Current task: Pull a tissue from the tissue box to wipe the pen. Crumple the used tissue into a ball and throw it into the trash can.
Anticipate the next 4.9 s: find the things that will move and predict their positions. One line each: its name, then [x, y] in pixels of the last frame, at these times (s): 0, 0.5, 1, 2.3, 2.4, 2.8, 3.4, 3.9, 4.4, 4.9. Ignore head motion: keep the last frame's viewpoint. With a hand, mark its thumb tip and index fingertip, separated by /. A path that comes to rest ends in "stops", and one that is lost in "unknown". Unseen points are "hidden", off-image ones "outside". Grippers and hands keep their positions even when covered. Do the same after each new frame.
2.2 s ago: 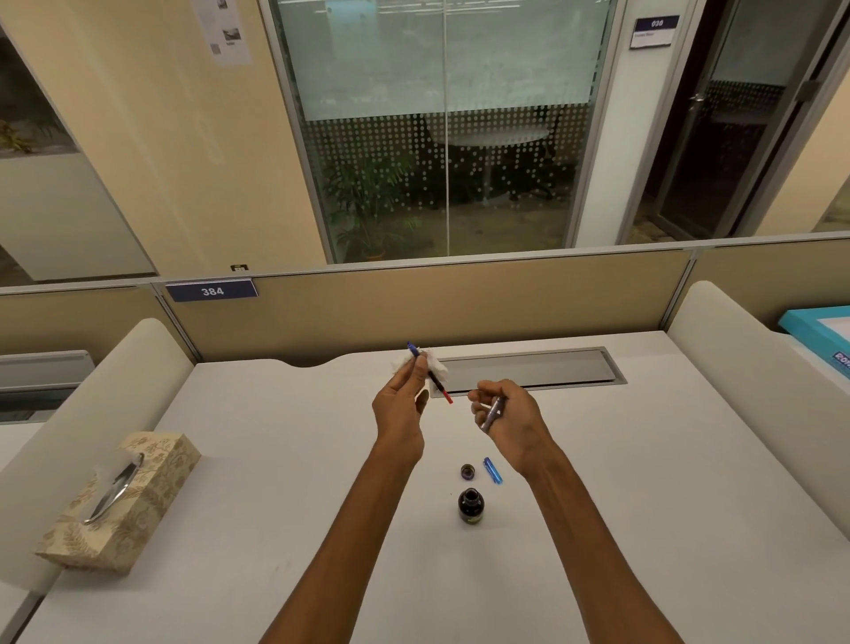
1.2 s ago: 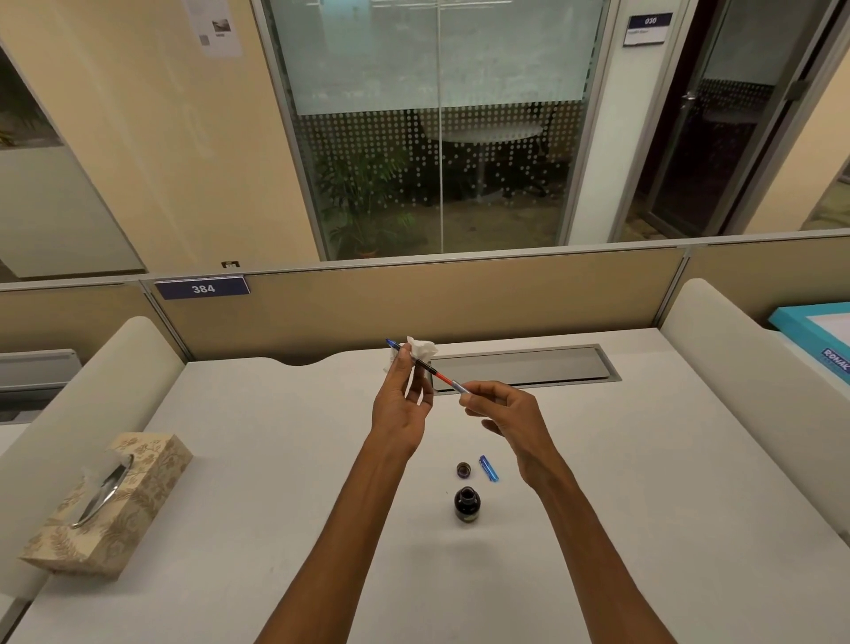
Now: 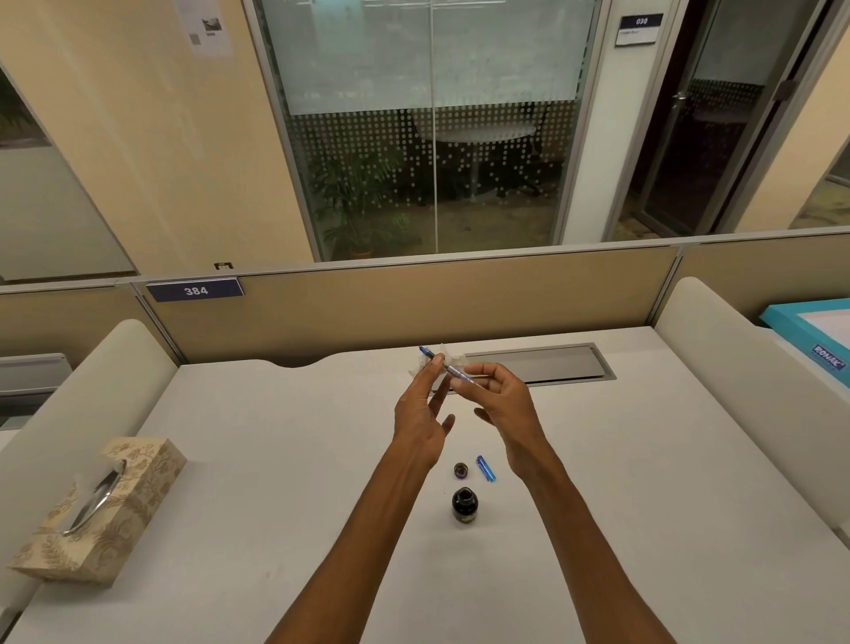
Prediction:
blue fountain pen nib section: [437, 360] [434, 361] [434, 362] [434, 364] [433, 366] [433, 367] [436, 374] [454, 373] [489, 478] [487, 497]
silver pen barrel: [464, 376] [461, 376] [458, 378] [456, 381] [462, 387] [454, 384] [463, 393] [466, 394] [501, 510] [495, 517]
ink-stained white tissue: [438, 363] [445, 365] [442, 366] [444, 367] [441, 369] [444, 369] [437, 371] [424, 378] [437, 408] [442, 413]
left hand: [446, 362]/[447, 362] [444, 363]/[445, 363] [443, 363]/[445, 364] [440, 364]/[445, 366] [439, 365]/[444, 368] [442, 369]/[446, 372] [441, 373]/[446, 376] [441, 385]/[434, 382] [436, 404]/[433, 403] [445, 418]/[439, 412]
right hand: [460, 376]/[461, 375] [462, 378]/[461, 380] [464, 373]/[458, 383] [462, 375]/[459, 386] [446, 386]/[460, 378] [457, 386]/[458, 386] [451, 389]/[457, 384] [467, 397]/[470, 393] [491, 497]/[494, 494] [494, 522]/[493, 523]

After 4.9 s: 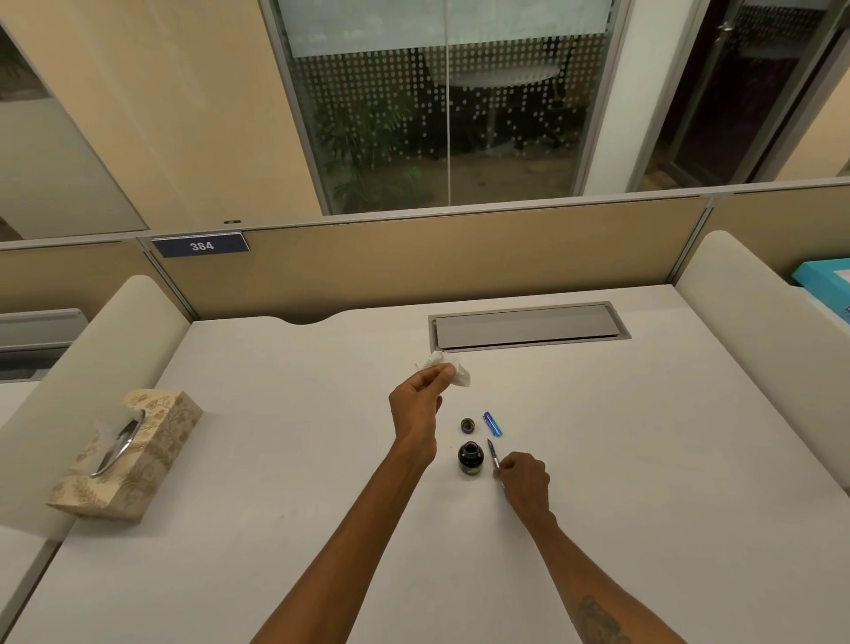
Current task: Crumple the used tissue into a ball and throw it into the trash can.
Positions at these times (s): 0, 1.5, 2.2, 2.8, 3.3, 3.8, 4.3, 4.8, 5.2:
ink-stained white tissue: [448, 369] [462, 336] [461, 344] [463, 347] [484, 346] [470, 344] [460, 358] [396, 391] [253, 486]
left hand: [450, 374]/[445, 368] [456, 361]/[457, 340] [453, 347]/[457, 342] [455, 346]/[465, 333] [469, 356]/[478, 343] [468, 361]/[467, 342] [454, 371]/[448, 353] [391, 410]/[386, 378] [243, 487]/[246, 471]
right hand: [499, 475]/[498, 476] [478, 350]/[474, 337] [471, 356]/[469, 345] [479, 352]/[467, 331] [490, 353]/[486, 335] [493, 342]/[477, 344] [473, 363]/[463, 347] [400, 399]/[394, 390] [254, 481]/[247, 482]

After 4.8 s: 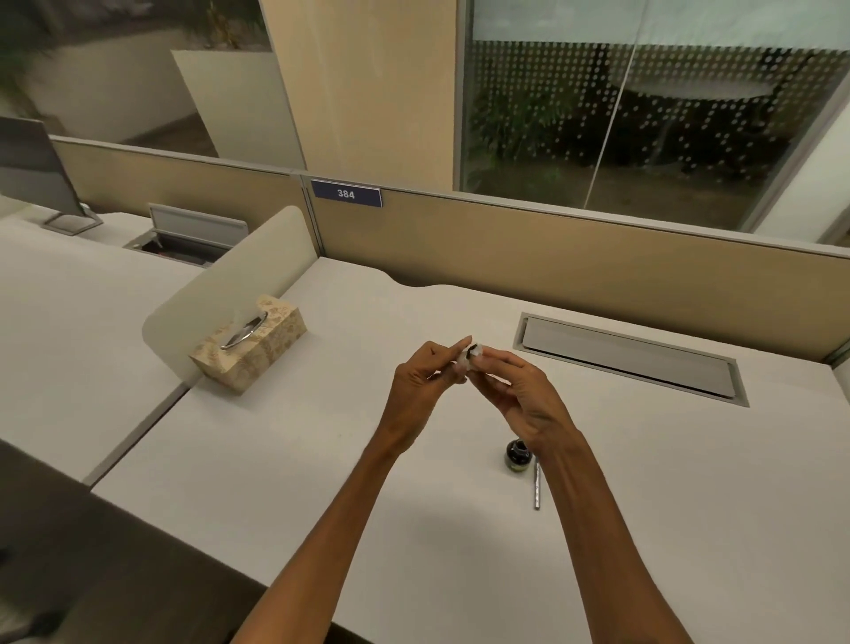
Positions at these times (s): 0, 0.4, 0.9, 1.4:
ink-stained white tissue: [469, 356] [331, 387] [182, 445] [121, 549]
left hand: [459, 370]/[464, 342] [324, 386]/[330, 375] [189, 453]/[185, 425] [77, 544]/[103, 541]
right hand: [470, 363]/[467, 354] [334, 381]/[328, 382] [181, 440]/[181, 441] [121, 542]/[129, 542]

